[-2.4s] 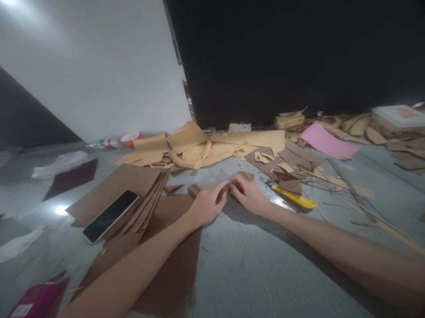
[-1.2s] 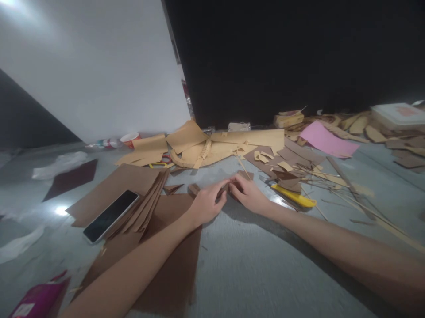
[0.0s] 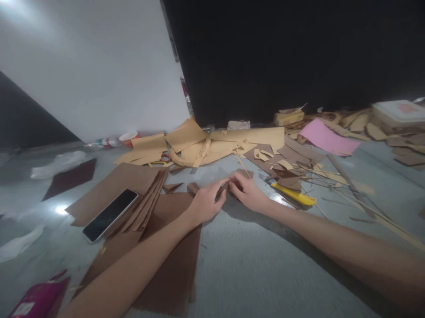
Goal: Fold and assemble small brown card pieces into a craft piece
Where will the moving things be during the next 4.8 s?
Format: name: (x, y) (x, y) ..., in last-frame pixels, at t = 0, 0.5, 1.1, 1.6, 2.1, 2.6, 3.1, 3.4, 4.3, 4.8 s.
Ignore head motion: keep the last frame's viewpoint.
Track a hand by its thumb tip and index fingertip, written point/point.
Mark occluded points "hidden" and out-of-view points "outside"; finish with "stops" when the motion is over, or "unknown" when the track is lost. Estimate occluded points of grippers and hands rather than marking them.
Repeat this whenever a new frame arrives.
long curved brown card strip: (222, 185) (222, 186) (222, 186) (222, 186) (222, 186) (222, 186) (222, 185) (222, 185) (222, 185) (211, 185)
left hand: (225, 192)/(230, 181) (225, 192)/(230, 181) (225, 192)/(230, 181) (225, 192)/(230, 181) (224, 192)/(230, 181) (224, 192)/(229, 181) (224, 192)/(229, 181) (225, 192)/(229, 181) (224, 190)/(229, 181) (218, 186)/(225, 180)
right hand: (229, 184)/(230, 187) (229, 184)/(230, 187) (229, 184)/(230, 187) (230, 184)/(230, 187) (227, 186)/(230, 187) (229, 184)/(230, 187) (229, 185)/(229, 187) (229, 185)/(229, 187) (231, 183)/(230, 186) (241, 175)/(249, 169)

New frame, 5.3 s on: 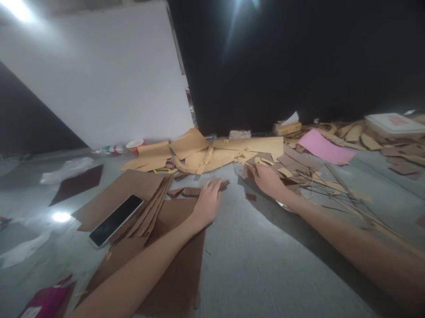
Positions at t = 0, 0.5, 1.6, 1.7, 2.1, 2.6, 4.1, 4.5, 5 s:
small brown card piece: (246, 171) (250, 162) (228, 188) (228, 188) (231, 188) (227, 190) (230, 190) (226, 189) (235, 188)
left hand: (219, 192)/(225, 180) (222, 191)/(228, 187) (229, 190)/(226, 191) (228, 188)/(225, 193) (232, 192)/(228, 194) (232, 193)/(225, 199) (233, 193)/(227, 197) (232, 193)/(226, 199) (232, 203)/(241, 196)
right hand: (252, 168)/(252, 172) (252, 164)/(244, 159) (230, 191)/(227, 195) (230, 192)/(229, 198) (230, 194)/(227, 187) (231, 189)/(234, 196) (229, 193)/(237, 200) (232, 189)/(237, 196) (237, 188)/(239, 186)

